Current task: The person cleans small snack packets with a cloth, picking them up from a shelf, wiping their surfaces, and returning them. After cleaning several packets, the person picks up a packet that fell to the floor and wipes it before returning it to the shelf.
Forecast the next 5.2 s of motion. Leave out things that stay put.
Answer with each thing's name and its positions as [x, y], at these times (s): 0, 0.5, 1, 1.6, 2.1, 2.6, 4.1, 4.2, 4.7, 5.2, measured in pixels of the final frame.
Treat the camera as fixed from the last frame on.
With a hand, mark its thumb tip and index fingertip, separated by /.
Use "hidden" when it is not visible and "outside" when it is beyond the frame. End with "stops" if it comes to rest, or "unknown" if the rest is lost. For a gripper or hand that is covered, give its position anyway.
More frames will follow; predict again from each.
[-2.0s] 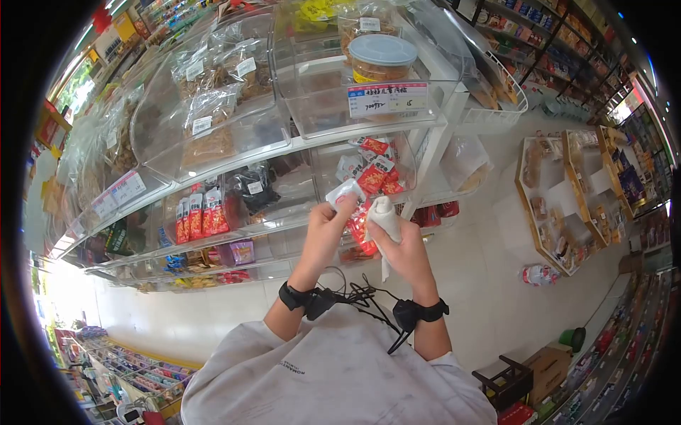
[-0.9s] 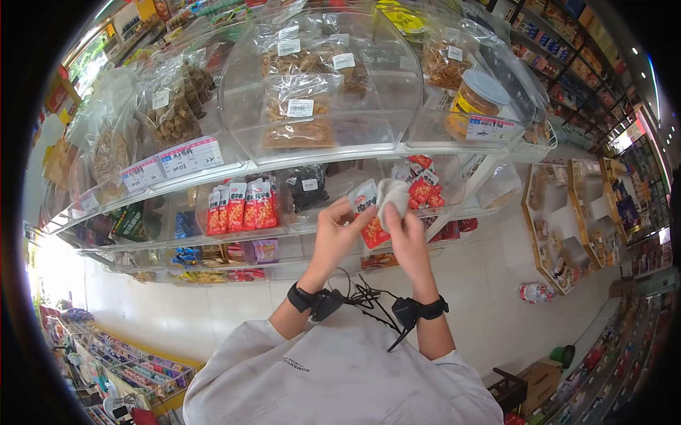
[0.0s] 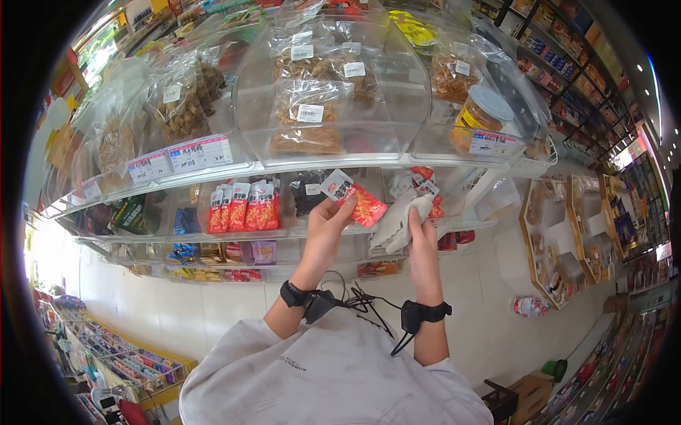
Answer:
white cleaning cloth: [400, 223] [335, 230] [265, 220] [315, 236] [453, 255] [501, 274] [394, 199] [380, 199] [338, 200] [361, 207]
red and white snack packet: [354, 199] [304, 220] [249, 196] hidden hidden hidden hidden hidden hidden hidden
red and white snack packet: hidden hidden hidden hidden hidden hidden [379, 218] [357, 214] [326, 231] [353, 226]
left hand: [352, 198]/[358, 197] [302, 220]/[313, 219] [106, 344]/[111, 333] [114, 308]/[125, 317] [299, 404]/[295, 400] [438, 204]/[431, 197] [381, 227]/[376, 238] [358, 222]/[355, 235] [316, 239]/[315, 250] [346, 239]/[340, 247]
right hand: [406, 213]/[401, 210] [320, 233]/[321, 230] [257, 205]/[262, 212] [316, 225]/[315, 230] [476, 252]/[464, 238] [511, 278]/[507, 271] [407, 209]/[402, 194] [403, 207]/[391, 190] [346, 190]/[344, 188] [370, 195]/[371, 189]

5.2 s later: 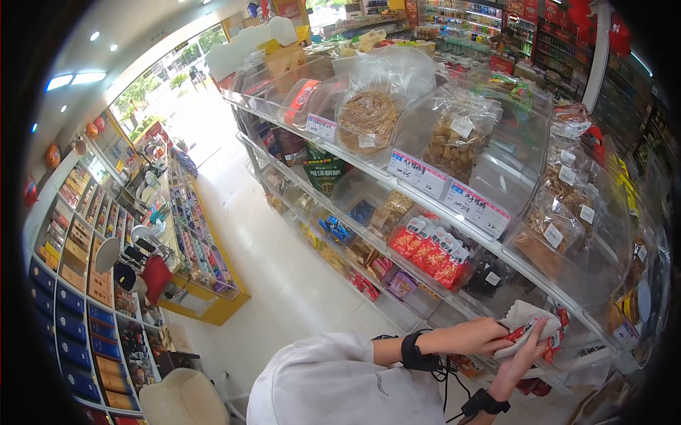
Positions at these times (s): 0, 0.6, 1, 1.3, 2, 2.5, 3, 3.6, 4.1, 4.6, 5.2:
white cleaning cloth: [527, 323] [553, 365] [552, 380] [549, 379] [516, 340] [486, 318] [469, 322] [515, 357] [553, 405] outside [567, 382]
red and white snack packet: [515, 335] [544, 360] [547, 371] [541, 373] [512, 313] [478, 289] [412, 228] [417, 237] hidden hidden hidden
left hand: [510, 342]/[497, 344] [545, 351]/[540, 349] [558, 353]/[556, 353] [555, 361]/[552, 360] [522, 324]/[516, 329] [481, 283]/[475, 295] [420, 231]/[423, 226] [431, 252]/[429, 241] [539, 337]/[539, 333] [556, 345]/[555, 336] [546, 386]/[548, 383]
right hand: [541, 320]/[540, 315] [550, 359]/[549, 354] [549, 376]/[546, 371] [545, 374]/[541, 371] [518, 345]/[526, 322] [488, 309]/[485, 306] [475, 307]/[470, 313] [532, 346]/[523, 347] [568, 411]/[568, 399] outside [573, 376]/[572, 369]

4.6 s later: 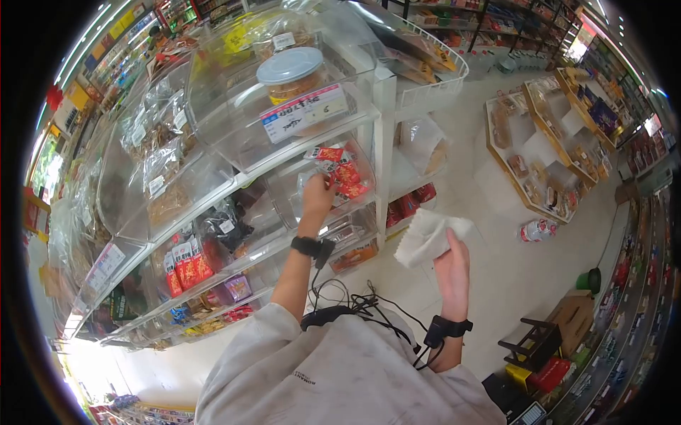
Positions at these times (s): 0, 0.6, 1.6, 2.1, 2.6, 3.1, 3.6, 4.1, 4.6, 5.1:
white cleaning cloth: [428, 236] [322, 223] [276, 239] [258, 278] [244, 258] [199, 285] [222, 274] [283, 257] [395, 242] [417, 230]
red and white snack packet: hidden [301, 224] [259, 241] [231, 257] [219, 265] [179, 280] [190, 257] [197, 254] hidden hidden
left hand: [338, 184]/[329, 180] [315, 250]/[312, 246] [243, 257]/[246, 259] [213, 243]/[221, 236] [204, 262]/[212, 255] [167, 278]/[170, 270] [186, 249]/[179, 244] [199, 254]/[188, 249] [304, 187]/[302, 178] [316, 178]/[314, 169]
right hand: [454, 231]/[441, 221] [315, 215]/[313, 208] [262, 235]/[265, 232] [246, 276]/[248, 267] [235, 257]/[239, 256] [191, 288]/[197, 284] [211, 267]/[220, 266] [273, 247]/[277, 245] [396, 230]/[389, 229] [428, 219]/[418, 217]

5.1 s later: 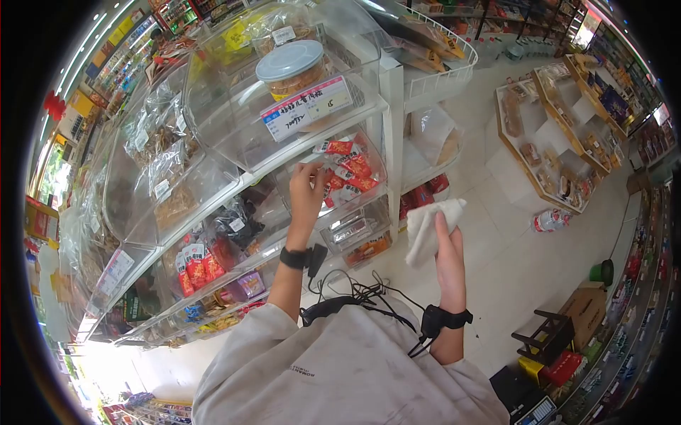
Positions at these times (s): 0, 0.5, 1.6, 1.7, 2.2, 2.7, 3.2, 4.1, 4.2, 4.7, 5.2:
white cleaning cloth: [430, 225] [315, 246] [298, 241] [297, 240] [289, 243] [352, 237] [349, 216] [273, 241] [258, 252] [236, 265] [253, 263]
red and white snack packet: [318, 177] [288, 222] [277, 268] [273, 254] [269, 262] [312, 249] [322, 212] [254, 250] [239, 253] [188, 269] [194, 267]
left hand: [325, 173]/[322, 164] [292, 212]/[292, 208] [267, 266]/[252, 254] [265, 267]/[252, 253] [257, 254]/[258, 241] [303, 242]/[303, 235] [328, 236]/[336, 231] [246, 251]/[255, 242] [228, 254]/[236, 245] [183, 270]/[187, 265] [196, 266]/[188, 258]
right hand: [441, 214]/[431, 211] [305, 246]/[303, 235] [285, 227]/[290, 221] [285, 226]/[291, 218] [285, 231]/[284, 227] [356, 220]/[353, 212] [341, 224]/[342, 209] [261, 247]/[266, 243] [245, 253]/[252, 248] [227, 259]/[233, 257] [245, 255]/[251, 251]

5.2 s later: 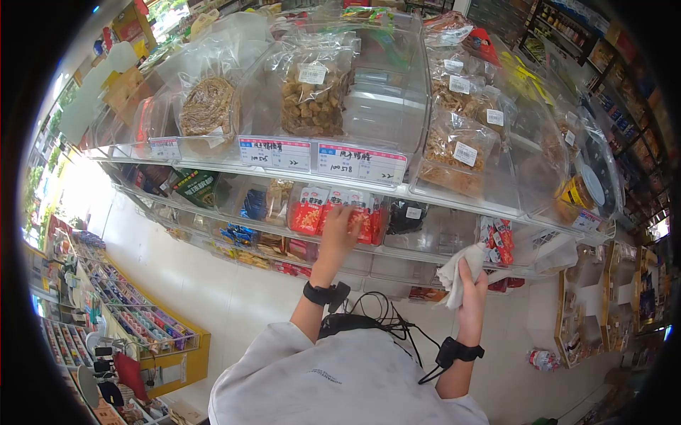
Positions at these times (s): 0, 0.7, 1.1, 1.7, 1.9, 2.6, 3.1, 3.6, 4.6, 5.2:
white cleaning cloth: [461, 271] [516, 295] [546, 317] [551, 319] [546, 313] [515, 279] [501, 278] [501, 276] [545, 295] [541, 290]
red and white snack packet: hidden hidden hidden hidden [511, 241] [504, 270] [481, 287] [490, 266] [532, 298] [534, 283]
left hand: [359, 219]/[354, 205] [510, 274]/[503, 278] [510, 251]/[511, 237] [505, 237]/[501, 227] [519, 237]/[517, 229] [512, 264]/[511, 260] [489, 280]/[485, 277] [489, 271]/[489, 254] [536, 303]/[538, 289] [530, 291]/[531, 272]
right hand: [465, 261]/[460, 259] [521, 286]/[516, 279] [552, 311]/[545, 309] [558, 315]/[551, 311] [553, 308]/[545, 304] [512, 278]/[505, 274] [503, 267]/[500, 263] [506, 264]/[502, 258] [549, 286]/[544, 280] [542, 284]/[542, 277]

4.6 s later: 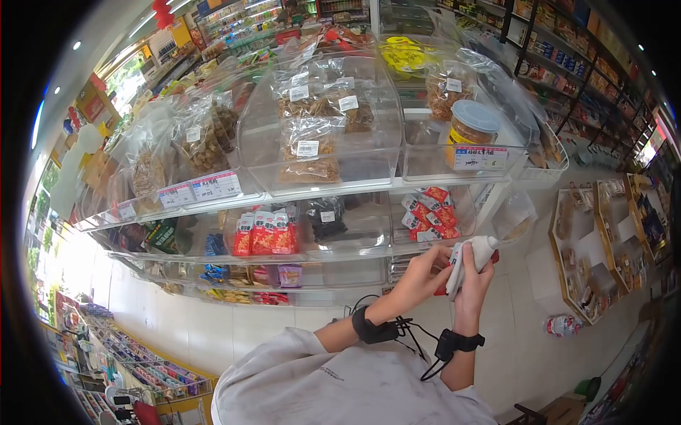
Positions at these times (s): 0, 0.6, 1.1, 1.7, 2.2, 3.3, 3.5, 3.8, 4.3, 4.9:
white cleaning cloth: [471, 258] [469, 254] [412, 249] [369, 250] [341, 237] [378, 271] [365, 279] [375, 268] [383, 270] [451, 279]
red and white snack packet: [451, 266] [452, 248] [389, 237] [342, 250] [319, 247] [374, 246] [343, 244] [313, 243] [265, 226] hidden
left hand: [454, 269]/[453, 253] [444, 258]/[440, 238] [379, 230]/[386, 239] [330, 238]/[338, 239] [316, 256]/[315, 234] [363, 250]/[368, 251] [332, 231]/[338, 235] [298, 233]/[305, 240] [275, 219]/[268, 216] [405, 229]/[410, 212]
right hand: [471, 246]/[468, 242] [465, 247]/[466, 240] [402, 254]/[403, 242] [362, 235]/[370, 235] [321, 241]/[334, 233] [374, 262]/[377, 254] [361, 271]/[364, 263] [371, 258]/[372, 254] [381, 259]/[383, 254] [455, 267]/[455, 260]

